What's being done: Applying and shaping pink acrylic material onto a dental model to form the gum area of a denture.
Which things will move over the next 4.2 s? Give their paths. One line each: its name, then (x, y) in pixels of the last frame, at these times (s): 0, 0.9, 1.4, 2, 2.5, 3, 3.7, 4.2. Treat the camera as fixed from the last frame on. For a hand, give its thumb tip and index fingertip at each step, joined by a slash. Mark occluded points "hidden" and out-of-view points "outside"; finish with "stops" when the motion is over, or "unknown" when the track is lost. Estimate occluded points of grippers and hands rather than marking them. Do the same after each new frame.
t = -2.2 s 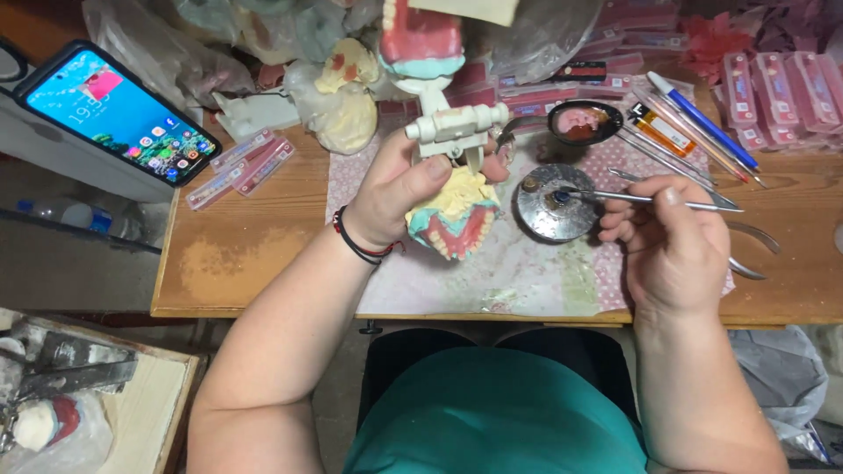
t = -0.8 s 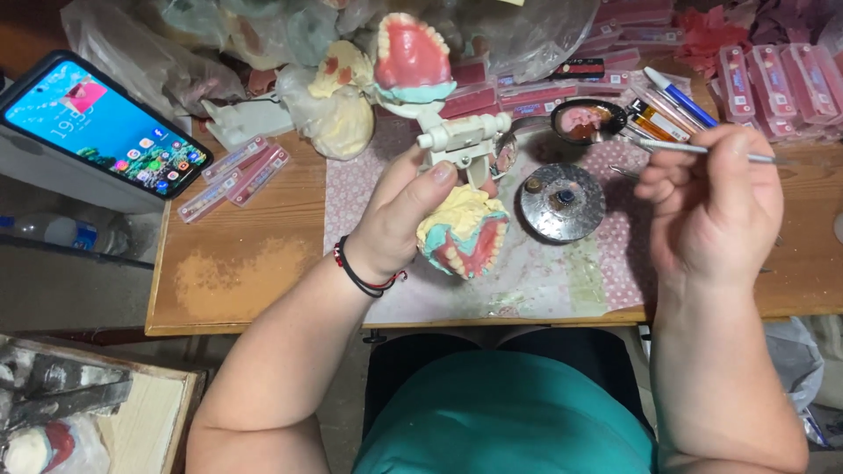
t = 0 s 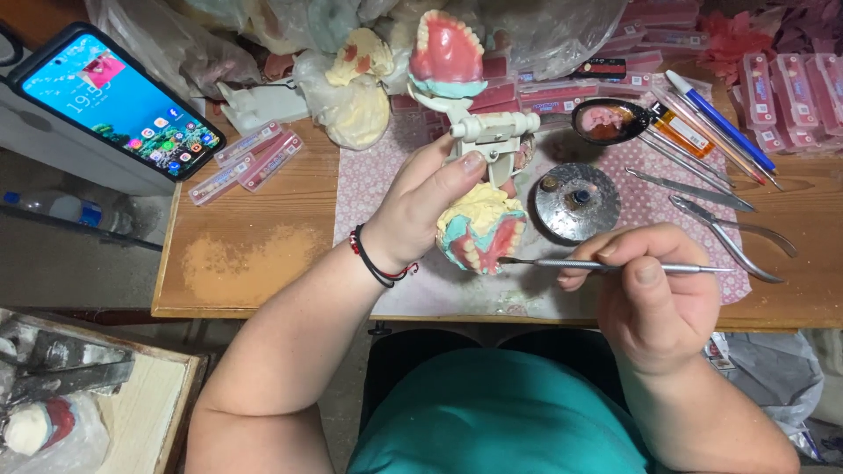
metal dental spatula: (615, 266) (708, 151) (630, 253) (624, 282) (735, 173) (714, 159) (621, 277) (626, 276)
left hand: (479, 157)/(516, 137) (480, 157)/(523, 149) (484, 158)/(524, 170) (482, 156)/(522, 189) (480, 153)/(510, 187) (473, 154)/(501, 180) (480, 150)/(511, 150) (478, 147)/(485, 187)
right hand: (635, 265)/(610, 258) (729, 137)/(694, 138) (657, 249)/(621, 246) (641, 292)/(614, 274) (763, 161)/(720, 150) (738, 147)/(698, 143) (631, 284)/(601, 270) (639, 286)/(606, 270)

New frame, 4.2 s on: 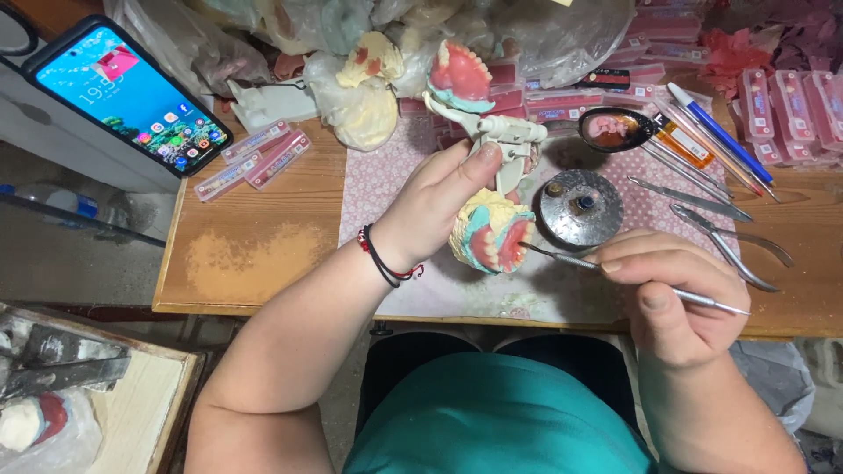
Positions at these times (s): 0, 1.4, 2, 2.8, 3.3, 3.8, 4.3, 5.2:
metal dental spatula: (635, 279) (639, 259) (635, 277) (642, 259) (684, 249) (724, 165) (630, 265) (617, 288)
left hand: (493, 149)/(497, 189) (505, 159)/(520, 165) (502, 157)/(525, 157) (502, 157)/(526, 158) (496, 153)/(487, 190) (493, 153)/(489, 190) (498, 155)/(511, 181) (500, 152)/(523, 168)
right hand: (648, 289)/(615, 273) (649, 267)/(619, 251) (640, 293)/(610, 273) (653, 268)/(620, 252) (693, 255)/(656, 242) (744, 149)/(703, 148) (638, 273)/(608, 256) (615, 304)/(591, 279)

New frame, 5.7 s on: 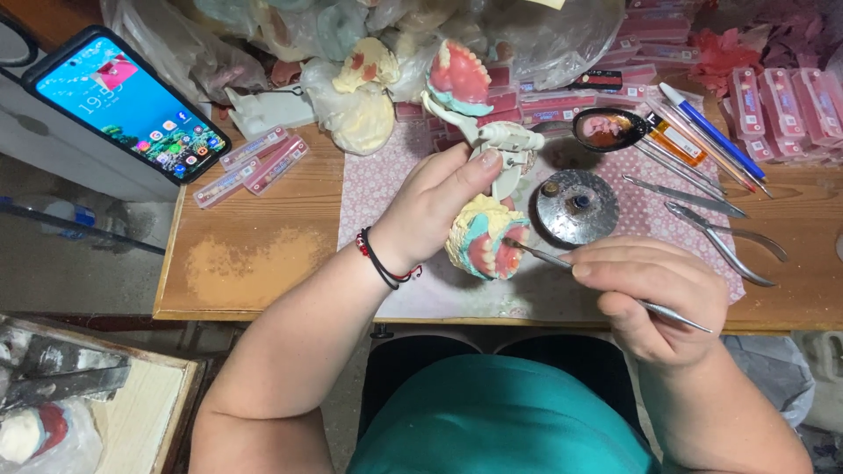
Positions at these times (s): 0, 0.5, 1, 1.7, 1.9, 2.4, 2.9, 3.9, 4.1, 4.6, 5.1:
metal dental spatula: (610, 286) (724, 212) (709, 167) (617, 293) (620, 300) (616, 307) (613, 305) (611, 291) (610, 285) (611, 282) (707, 238)
left hand: (495, 157)/(518, 162) (496, 157)/(512, 172) (494, 154)/(515, 169) (488, 155)/(518, 155) (485, 155)/(517, 150) (479, 155)/(517, 135) (474, 154)/(515, 142) (480, 160)/(514, 155) (480, 160)/(513, 141) (484, 167)/(514, 138) (480, 163)/(512, 126)
right hand: (608, 302)/(585, 277) (729, 195)/(693, 199) (730, 154)/(693, 152) (629, 303)/(595, 288) (633, 315)/(594, 295) (632, 322)/(590, 301) (633, 323)/(589, 299) (617, 303)/(580, 283) (613, 301)/(581, 276) (612, 294)/(578, 274) (720, 237)/(672, 226)

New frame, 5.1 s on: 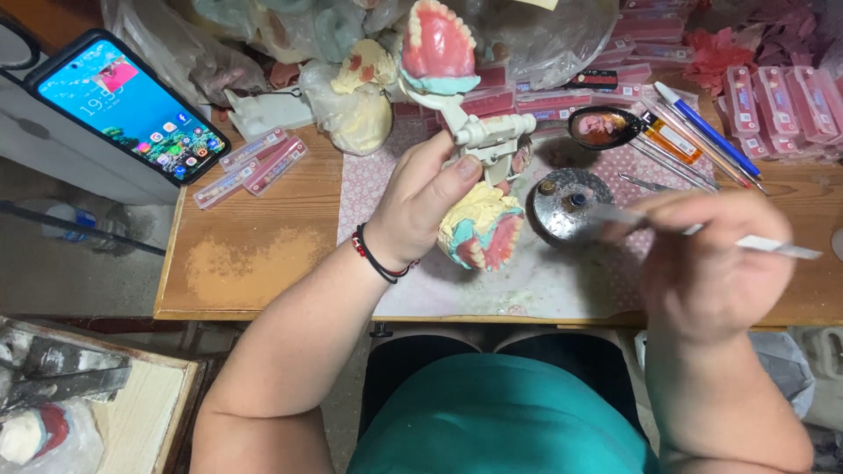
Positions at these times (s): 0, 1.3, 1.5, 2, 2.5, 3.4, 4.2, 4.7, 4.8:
white dental articulator with denture models: (493, 142) (479, 142) (478, 143) (480, 143) (479, 141) stops
metal dental spatula: (698, 230) (671, 200) (671, 200) (706, 253) (621, 290) (624, 292) (643, 294) (715, 160) (712, 158)
left hand: (474, 159)/(507, 122) (456, 162)/(505, 160) (455, 165)/(506, 160) (460, 165)/(511, 160) (457, 163)/(513, 156) (455, 157)/(509, 150) (451, 155)/(508, 156) (456, 152)/(509, 154) (455, 155)/(511, 139)
right hand: (710, 229)/(664, 219) (693, 182)/(665, 191) (694, 182)/(667, 191) (727, 243)/(683, 240) (628, 292)/(603, 279) (625, 295)/(605, 274) (654, 303)/(632, 281) (730, 143)/(702, 146) (725, 141)/(701, 145)

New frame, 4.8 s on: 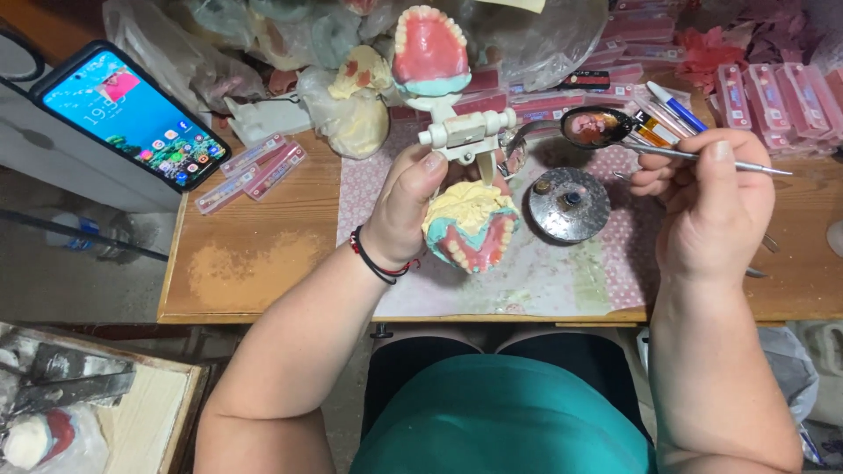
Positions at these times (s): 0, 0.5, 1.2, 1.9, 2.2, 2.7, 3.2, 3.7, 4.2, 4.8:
white dental articulator with denture models: (468, 141) (451, 143) (449, 141) (444, 137) (449, 138) stops
metal dental spatula: (702, 158) (613, 296) (593, 304) (705, 178) (667, 191) (670, 192) (671, 194) (674, 191) (619, 242) (612, 247)
left hand: (447, 160)/(502, 143) (429, 172)/(492, 155) (426, 172)/(488, 151) (422, 163)/(483, 146) (461, 166)/(489, 128) (456, 165)/(488, 139) (458, 167)/(493, 146) (453, 171)/(492, 147) (457, 172)/(492, 152) (456, 170)/(491, 145)
right hand: (714, 141)/(692, 145) (642, 312)/(600, 289) (614, 317)/(576, 299) (724, 160)/(691, 164) (685, 168)/(657, 182) (688, 172)/(660, 185) (686, 173)/(657, 185) (690, 171)/(661, 182) (628, 235)/(601, 232) (617, 244)/(591, 236)

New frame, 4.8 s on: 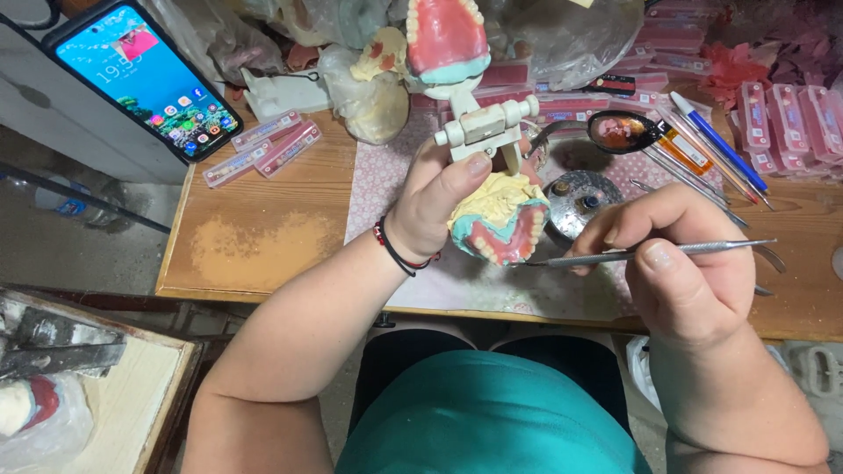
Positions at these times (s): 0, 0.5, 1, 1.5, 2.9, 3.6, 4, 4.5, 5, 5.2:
white dental articulator with denture models: (487, 130) (484, 129) (484, 130) (484, 130) (473, 124) stops
metal dental spatula: (643, 253) (647, 265) (648, 270) (647, 275) (643, 268) (621, 242) (635, 241) (641, 242) (623, 249) (614, 249)
left hand: (489, 162)/(524, 140) (486, 161)/(522, 137) (484, 161)/(521, 144) (485, 161)/(520, 140) (474, 157)/(514, 140) (475, 154)/(516, 140) (475, 156)/(518, 141) (474, 155)/(517, 139) stops
right hand: (651, 250)/(621, 240) (648, 263)/(622, 247) (648, 267)/(621, 255) (645, 270)/(619, 260) (661, 270)/(631, 258) (649, 236)/(619, 229) (659, 236)/(630, 228) (667, 238)/(636, 231) (652, 245)/(621, 240) (645, 244)/(612, 238)

